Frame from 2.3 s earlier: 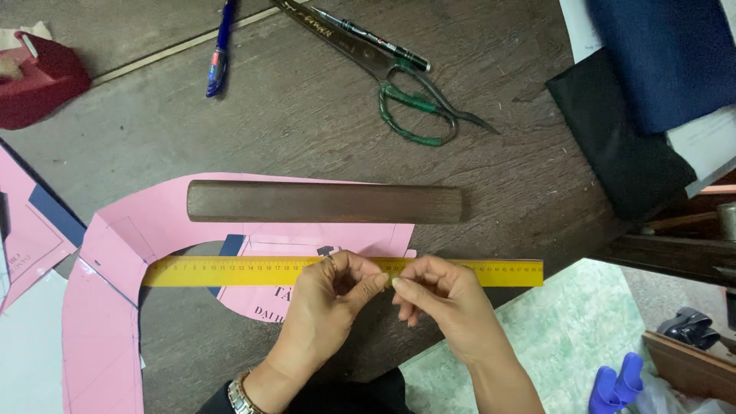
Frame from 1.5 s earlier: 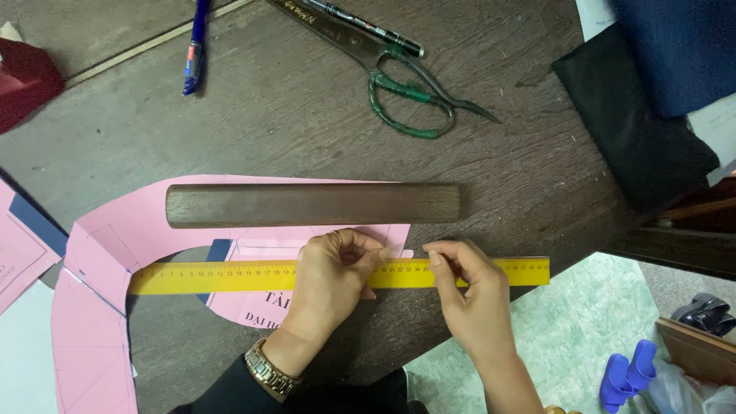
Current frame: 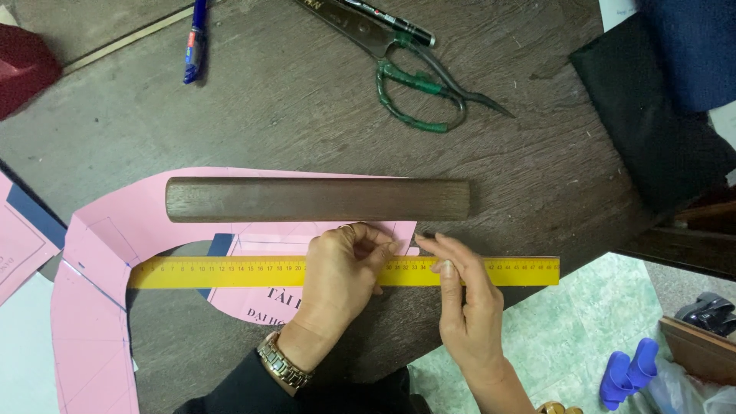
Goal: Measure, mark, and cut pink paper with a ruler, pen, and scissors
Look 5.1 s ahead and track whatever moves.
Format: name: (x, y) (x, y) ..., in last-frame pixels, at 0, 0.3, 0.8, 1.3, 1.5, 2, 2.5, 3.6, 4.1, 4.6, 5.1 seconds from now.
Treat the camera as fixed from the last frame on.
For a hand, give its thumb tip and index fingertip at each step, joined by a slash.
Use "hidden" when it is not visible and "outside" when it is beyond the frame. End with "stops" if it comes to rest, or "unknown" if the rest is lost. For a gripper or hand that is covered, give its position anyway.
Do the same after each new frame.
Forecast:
curved pink paper pattern: (149, 219) (149, 219) (149, 219) (149, 219) (149, 219) (149, 219) (149, 219) (140, 236) (132, 238) (167, 208) (186, 216)
yellow ruler: (391, 271) (391, 271) (391, 271) (391, 271) (391, 271) (391, 271) (391, 271) (397, 274) (376, 231) (417, 135) (391, 121)
long dark wooden weight: (317, 199) (317, 199) (317, 199) (317, 199) (317, 199) (317, 199) (317, 199) (317, 199) (317, 199) (317, 199) (309, 212)
left hand: (402, 242)/(394, 250) (399, 244)/(398, 252) (393, 238)/(395, 247) (348, 249)/(349, 239) (375, 290)/(399, 239) (360, 296)/(373, 240) (352, 298)/(354, 254) (44, 300)/(71, 281) outside/(35, 263) outside/(12, 260) (82, 274)/(72, 249)
right hand: (447, 267)/(438, 238) (432, 272)/(421, 244) (429, 269)/(414, 246) (430, 271)/(414, 248) (431, 272)/(417, 250) (408, 283)/(387, 254) (428, 291)/(416, 259) (450, 251)/(461, 254) (426, 194)/(448, 207) (457, 147)/(468, 143) (344, 248)/(335, 183)

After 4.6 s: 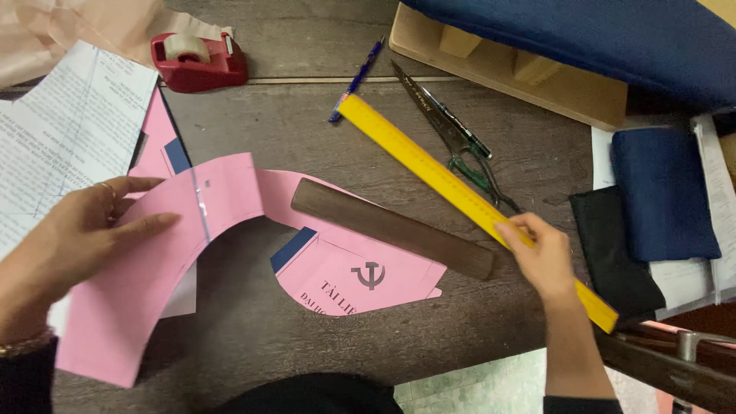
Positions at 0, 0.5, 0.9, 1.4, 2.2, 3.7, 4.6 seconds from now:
curved pink paper pattern: (270, 195) (265, 207) (270, 206) (287, 209) (302, 216) (314, 205) (326, 250)
long dark wooden weight: (393, 228) (394, 235) (424, 212) (450, 201) (450, 201) (450, 201) (468, 184)
left hand: (170, 214)/(172, 191) (198, 221)/(185, 200) (187, 225)/(190, 216) (162, 215)/(175, 201) (259, 163)/(281, 166) (193, 260)/(180, 246) (245, 356)/(236, 338)
right hand: (500, 227)/(505, 228) (405, 271)/(412, 221) (418, 237)/(441, 202) (376, 230)/(369, 204) (343, 233)/(352, 131) (446, 213)/(451, 199) (474, 203)/(489, 174)

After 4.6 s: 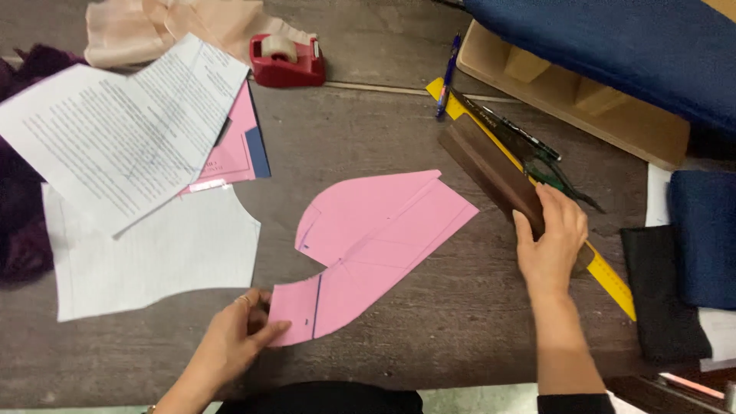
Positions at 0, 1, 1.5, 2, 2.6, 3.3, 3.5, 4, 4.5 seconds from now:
curved pink paper pattern: (368, 241) (351, 242) (347, 242) (369, 217) (369, 193) stops
long dark wooden weight: (514, 195) (501, 182) stops
left hand: (287, 325)/(279, 307) (305, 317)/(304, 277) (238, 269)/(232, 285) (316, 148)/(308, 121) (330, 156)/(291, 111) (283, 144)/(273, 102) (282, 139)/(270, 98) (322, 185)/(289, 98) (320, 184)/(281, 86)
right hand: (520, 213)/(539, 187) (420, 253)/(415, 226) (447, 242)/(451, 217) (465, 244)/(458, 239) (464, 231)/(454, 228) (299, 185)/(283, 157) (312, 198)/(301, 177) (339, 195)/(345, 174) (376, 211)/(387, 199)

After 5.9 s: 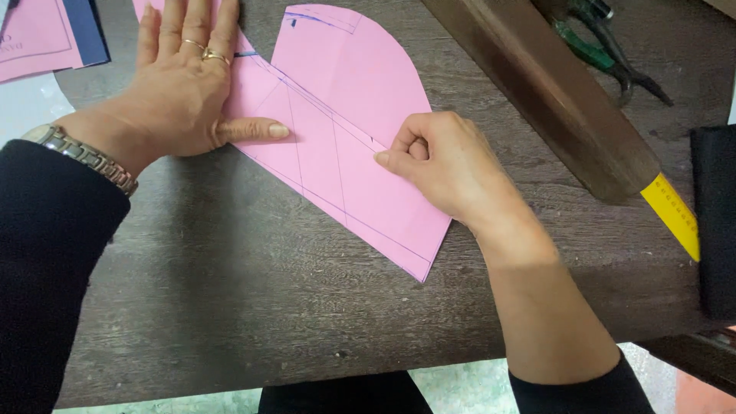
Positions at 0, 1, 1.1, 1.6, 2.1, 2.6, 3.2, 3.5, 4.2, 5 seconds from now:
left hand: (289, 138)/outside (293, 141)/outside (294, 143)/outside (292, 151)/outside (291, 149)/outside (290, 151)/outside (291, 149)/outside (290, 149)/outside (287, 155)/outside (288, 157)/(224, 6)
right hand: (380, 158)/(401, 170) (386, 164)/(405, 170) (386, 167)/(406, 166) (387, 177)/(405, 162) (435, 160)/(429, 168) (411, 195)/(431, 182) (424, 163)/(427, 179) (414, 195)/(436, 200) stops

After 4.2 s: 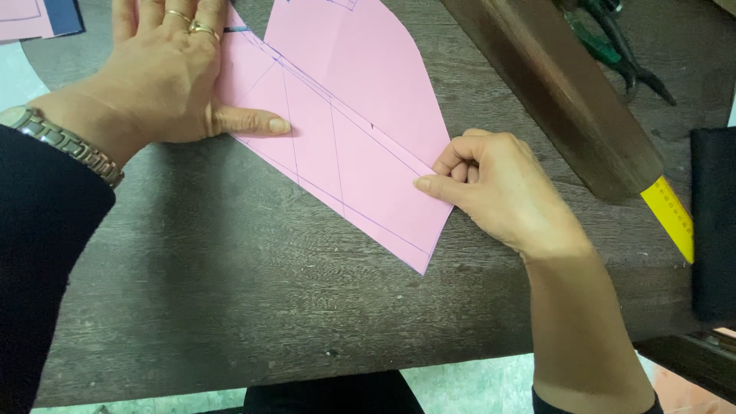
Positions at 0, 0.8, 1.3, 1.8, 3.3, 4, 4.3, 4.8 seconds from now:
curved pink paper pattern: (339, 109) (339, 107) (339, 106) (341, 115) (321, 82) (317, 93) stops
left hand: (289, 139)/outside (290, 142)/outside (288, 136)/outside (294, 145)/outside (217, 64)/outside (218, 114)/outside (217, 120)/outside (200, 51)/outside
right hand: (418, 184)/(440, 193) (421, 184)/(444, 194) (424, 188)/(444, 194) (420, 206)/(396, 167) (277, 153)/(309, 95) (191, 103)/(247, 40) (292, 165)/(344, 106) (314, 194)/(372, 147)

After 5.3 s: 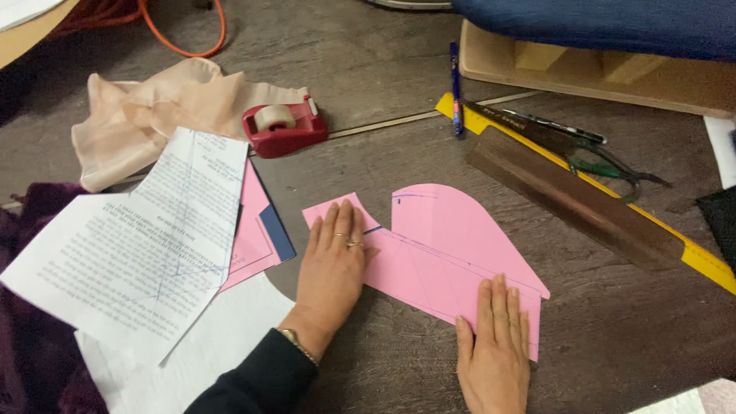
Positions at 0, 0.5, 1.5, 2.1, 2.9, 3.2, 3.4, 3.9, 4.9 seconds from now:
curved pink paper pattern: (443, 259) (443, 259) (443, 259) (443, 259) (455, 241) (456, 236) (461, 235) (461, 235) (458, 244)
left hand: (375, 249)/(356, 208) (410, 285)/(363, 205) (387, 254)/(367, 208) (364, 226)/(341, 197) (345, 232)/(349, 198) (371, 231)/(334, 200) (368, 230)/(326, 215) (365, 230)/(335, 202) (371, 254)/(357, 214)
right hand: (458, 322)/(486, 282) (450, 314)/(473, 275) (491, 332)/(487, 291) (503, 325)/(486, 290) (378, 231)/(359, 205) (376, 226)/(356, 204) (378, 227)/(357, 204) (377, 228)/(356, 204) (364, 248)/(356, 207)

